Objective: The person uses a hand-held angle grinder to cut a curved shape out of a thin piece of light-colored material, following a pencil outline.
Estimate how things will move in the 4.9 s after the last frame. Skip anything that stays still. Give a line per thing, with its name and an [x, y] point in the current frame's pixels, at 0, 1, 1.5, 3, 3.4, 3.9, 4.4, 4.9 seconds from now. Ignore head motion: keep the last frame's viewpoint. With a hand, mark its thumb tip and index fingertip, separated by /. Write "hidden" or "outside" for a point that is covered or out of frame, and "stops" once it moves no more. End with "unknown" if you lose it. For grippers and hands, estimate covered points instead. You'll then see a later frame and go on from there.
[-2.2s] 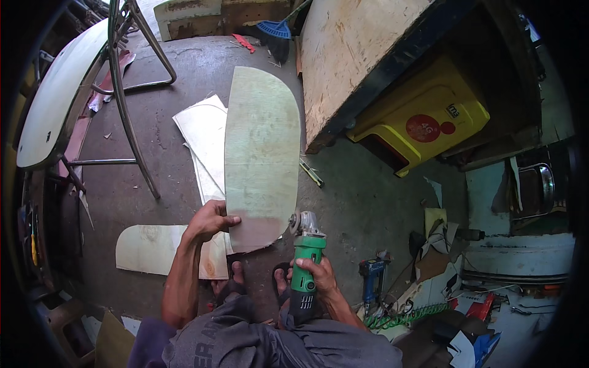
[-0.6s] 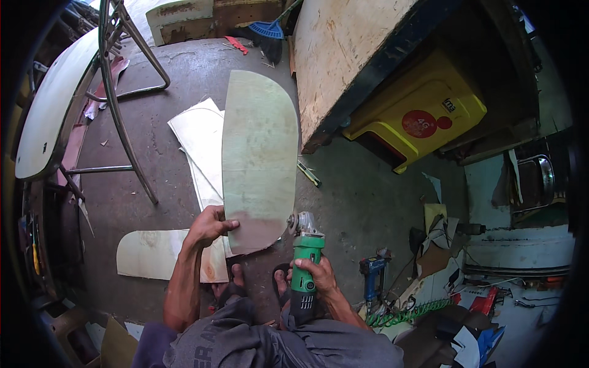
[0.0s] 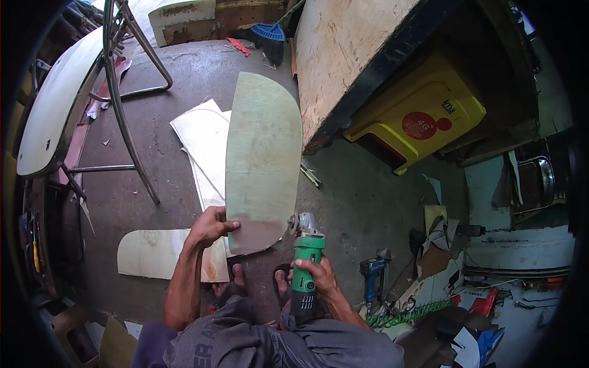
rounded plywood panel: [263, 162] [265, 165] [256, 160] [225, 165] [223, 166] [219, 174] [232, 199] [242, 206]
left hand: [240, 225]/[241, 218] [239, 226]/[240, 219] [240, 222]/[241, 215] [253, 212]/[253, 208] [255, 211]/[252, 203] [255, 205]/[253, 199] [212, 241]/[210, 237] [230, 190]/[217, 186]

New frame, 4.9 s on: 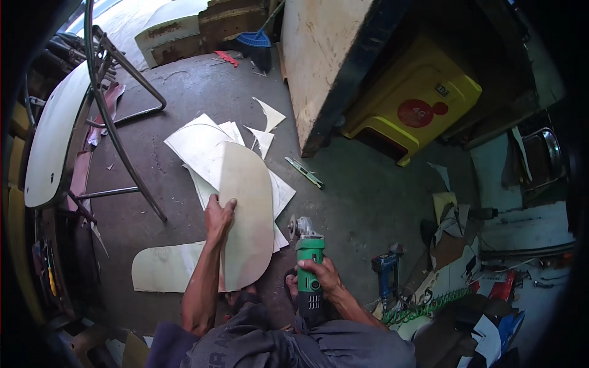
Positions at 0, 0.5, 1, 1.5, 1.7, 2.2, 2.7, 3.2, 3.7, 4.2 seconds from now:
green angle grinder: [310, 263] [306, 263] [312, 260] [317, 258] [319, 256] [324, 253] [327, 251] [332, 247] [332, 251] [331, 252]
rounded plywood panel: [247, 215] [251, 204] [262, 205] [268, 207] [268, 207] [271, 208] [272, 209] [273, 212] [271, 214] [268, 217]
left hand: [234, 200]/[220, 198] [236, 194]/[228, 195] [247, 199]/[237, 201] [252, 204]/[242, 202] [253, 205]/[243, 202] [257, 207]/[248, 204] [258, 209]/[249, 205] [260, 213]/[251, 209] [256, 215]/[246, 212] [255, 217]/[244, 215]
right hand: [304, 262]/[303, 263] [298, 263]/[297, 264] [305, 260]/[303, 259] [310, 256]/[306, 258] [311, 256]/[307, 257] [316, 252]/[311, 254] [319, 250]/[315, 250] [326, 248]/[321, 244] [325, 252]/[321, 249] [324, 252]/[320, 249]

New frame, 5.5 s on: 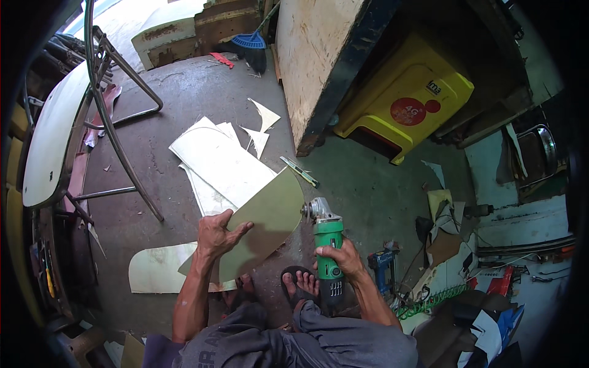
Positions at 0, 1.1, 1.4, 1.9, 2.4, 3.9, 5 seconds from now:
green angle grinder: [329, 248] [330, 246] [331, 245] [333, 244] [328, 247] [319, 250] [317, 256]
rounded plywood panel: [258, 225] [255, 233] [255, 234] [257, 236] [255, 232] [261, 225] [230, 217]
left hand: [251, 225]/[230, 227] [253, 233]/[231, 233] [253, 234]/[230, 235] [254, 236]/[231, 236] [252, 232]/[229, 234] [252, 221]/[234, 228] [203, 201]/[210, 202]
right hand: [320, 250]/[320, 244] [321, 249]/[322, 242] [322, 248]/[323, 238] [323, 247]/[324, 236] [320, 249]/[319, 245] [314, 248]/[310, 251] [313, 252]/[308, 254]

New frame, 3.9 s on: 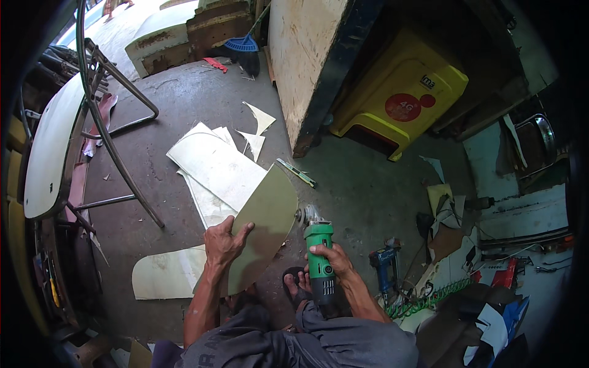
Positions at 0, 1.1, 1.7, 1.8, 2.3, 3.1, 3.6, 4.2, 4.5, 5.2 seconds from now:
green angle grinder: [319, 250] [317, 256] [325, 252] [329, 251] [322, 253] [324, 253] [319, 254] [306, 261] stops
rounded plywood panel: [260, 227] [229, 221] [228, 198] [223, 196] [226, 196] [222, 204] [233, 205] [219, 168] [216, 162] [223, 160]
left hand: [251, 224]/[234, 232] [202, 206]/[209, 207] [201, 217]/[209, 212] [210, 221]/[215, 216] [211, 222]/[216, 220] [238, 230]/[238, 230] [212, 186]/[210, 187] [194, 177]/[198, 173] [193, 175]/[198, 170] [199, 177]/[204, 171]
right hand: [314, 249]/[310, 252] [313, 252]/[308, 255] [321, 249]/[317, 250] [324, 249]/[319, 251] [319, 251]/[314, 253] [321, 251]/[315, 255] [314, 253]/[313, 257] [297, 263]/[301, 262] stops

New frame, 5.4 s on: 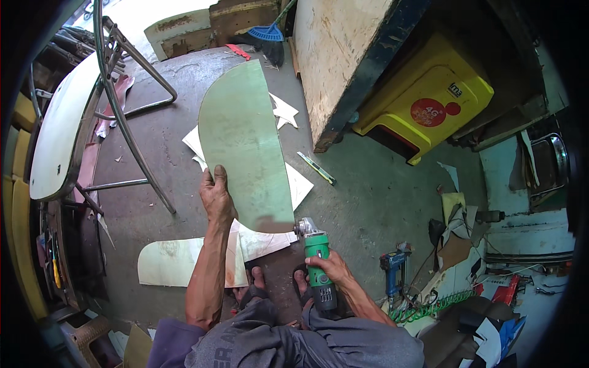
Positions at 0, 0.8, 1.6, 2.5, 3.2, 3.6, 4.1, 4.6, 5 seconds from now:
green angle grinder: [318, 259] [320, 258] [322, 258] [322, 256] [328, 251] [332, 246] [347, 233] [343, 241] [354, 232]
rounded plywood panel: [244, 150] [252, 151] [235, 148] [260, 154] [276, 177] [280, 176] [288, 176] [291, 177] [297, 183]
left hand: [219, 167]/[223, 160] [227, 169]/[230, 163] [213, 168]/[219, 162] [234, 176]/[238, 170] [249, 190]/[252, 187] [253, 189]/[256, 186] [259, 187]/[261, 186] [274, 190]/[265, 186] [278, 194]/[268, 190]
right hand: [308, 261]/[312, 259] [309, 260]/[313, 258] [312, 259]/[315, 259] [312, 258]/[314, 257] [320, 251]/[319, 249] [323, 247]/[323, 245] [341, 235]/[335, 231] [337, 241]/[330, 240] [348, 232]/[341, 228]

